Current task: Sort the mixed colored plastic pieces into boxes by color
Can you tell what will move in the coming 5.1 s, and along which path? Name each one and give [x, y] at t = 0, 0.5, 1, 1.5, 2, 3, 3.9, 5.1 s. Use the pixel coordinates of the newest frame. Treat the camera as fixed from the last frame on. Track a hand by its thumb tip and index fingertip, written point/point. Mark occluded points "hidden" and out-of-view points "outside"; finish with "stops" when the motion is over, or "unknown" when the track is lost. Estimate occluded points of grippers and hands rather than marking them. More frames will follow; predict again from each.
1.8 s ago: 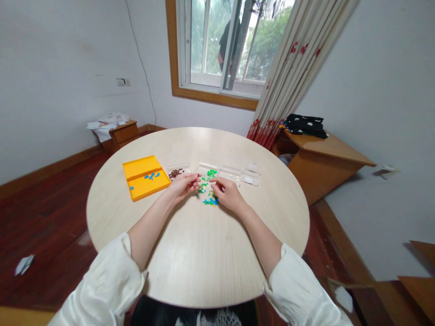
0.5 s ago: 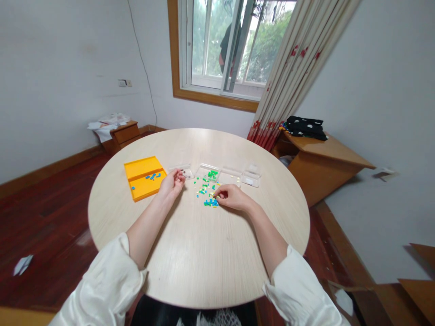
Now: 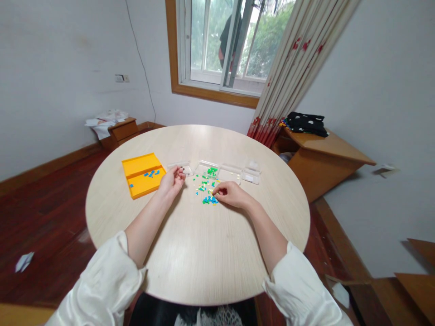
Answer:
small brown plastic piece: [213, 195] [213, 190] [208, 187] [208, 185] [208, 183] stops
left hand: [178, 168]/[177, 168] [191, 171]/[191, 172] [211, 185]/[208, 191] [211, 187]/[209, 191] [210, 183]/[208, 186] [211, 183]/[206, 187] [213, 185]/[210, 187] [208, 183]/[210, 186]
right hand: [217, 197]/[213, 198] [215, 193]/[212, 194] [212, 188]/[208, 188] [209, 189]/[206, 189] [212, 185]/[208, 185] [211, 184]/[209, 185] stops

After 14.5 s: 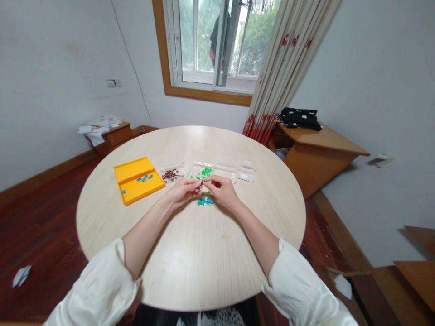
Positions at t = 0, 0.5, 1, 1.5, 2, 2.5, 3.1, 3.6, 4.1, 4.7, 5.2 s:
small brown plastic piece: [202, 182] [202, 182] [199, 181] [185, 173] [179, 169] hidden hidden hidden hidden hidden hidden
left hand: [204, 185]/[203, 186] [203, 182]/[202, 185] [203, 181]/[200, 183] [183, 172]/[182, 171] [176, 171]/[174, 169] [174, 171]/[172, 170] [178, 171]/[171, 177] [184, 172]/[178, 176] [190, 178]/[193, 180] [191, 183]/[198, 183] [195, 185]/[199, 185]
right hand: [204, 183]/[200, 184] [205, 183]/[201, 183] [205, 183]/[201, 179] [204, 184]/[201, 182] [204, 185]/[201, 184] [204, 186]/[201, 185] [219, 182]/[212, 181] [220, 183]/[213, 184] [215, 186]/[207, 185] [210, 187]/[206, 188] [210, 189]/[206, 189]

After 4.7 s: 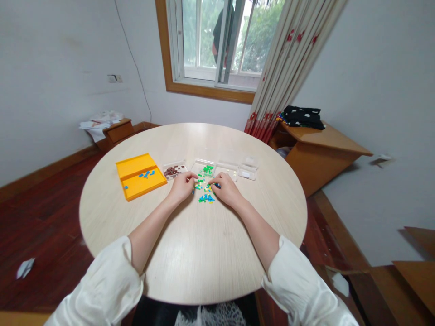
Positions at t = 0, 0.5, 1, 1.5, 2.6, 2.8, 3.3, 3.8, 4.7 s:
left hand: [193, 180]/[199, 180] [196, 182]/[201, 183] [197, 183]/[202, 184] [197, 182]/[202, 183] [197, 181]/[199, 182] [192, 181]/[197, 179] [194, 184]/[200, 183] [195, 185]/[199, 186] [189, 179]/[193, 173]
right hand: [212, 185]/[207, 185] [212, 187]/[208, 187] [210, 185]/[208, 187] [211, 182]/[209, 183] [209, 184]/[204, 186] [209, 185]/[203, 186] [210, 179]/[207, 180] [213, 174]/[209, 171] [210, 183]/[203, 173]

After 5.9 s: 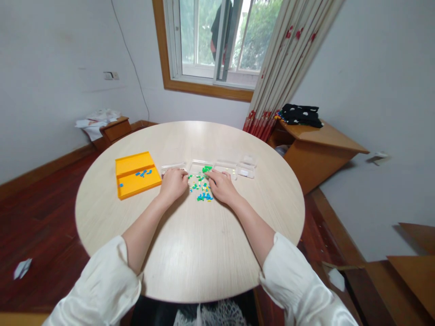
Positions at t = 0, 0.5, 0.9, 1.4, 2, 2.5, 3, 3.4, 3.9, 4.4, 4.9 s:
left hand: [185, 177]/[188, 177] [183, 177]/[187, 177] [181, 174]/[186, 173] [181, 181]/[185, 182] [189, 180]/[190, 181] [189, 177]/[192, 178] [191, 178]/[193, 179] [190, 178]/[192, 178] [189, 177]/[192, 177] [194, 175]/[196, 176] [194, 165]/[195, 164]
right hand: [211, 180]/[203, 176] [212, 181]/[202, 176] [208, 181]/[199, 178] [208, 183]/[200, 182] [208, 183]/[199, 181] [215, 175]/[206, 172] [215, 179]/[207, 176] [214, 179]/[206, 177] [214, 179]/[207, 178] [214, 180]/[207, 178] [207, 186]/[199, 183]

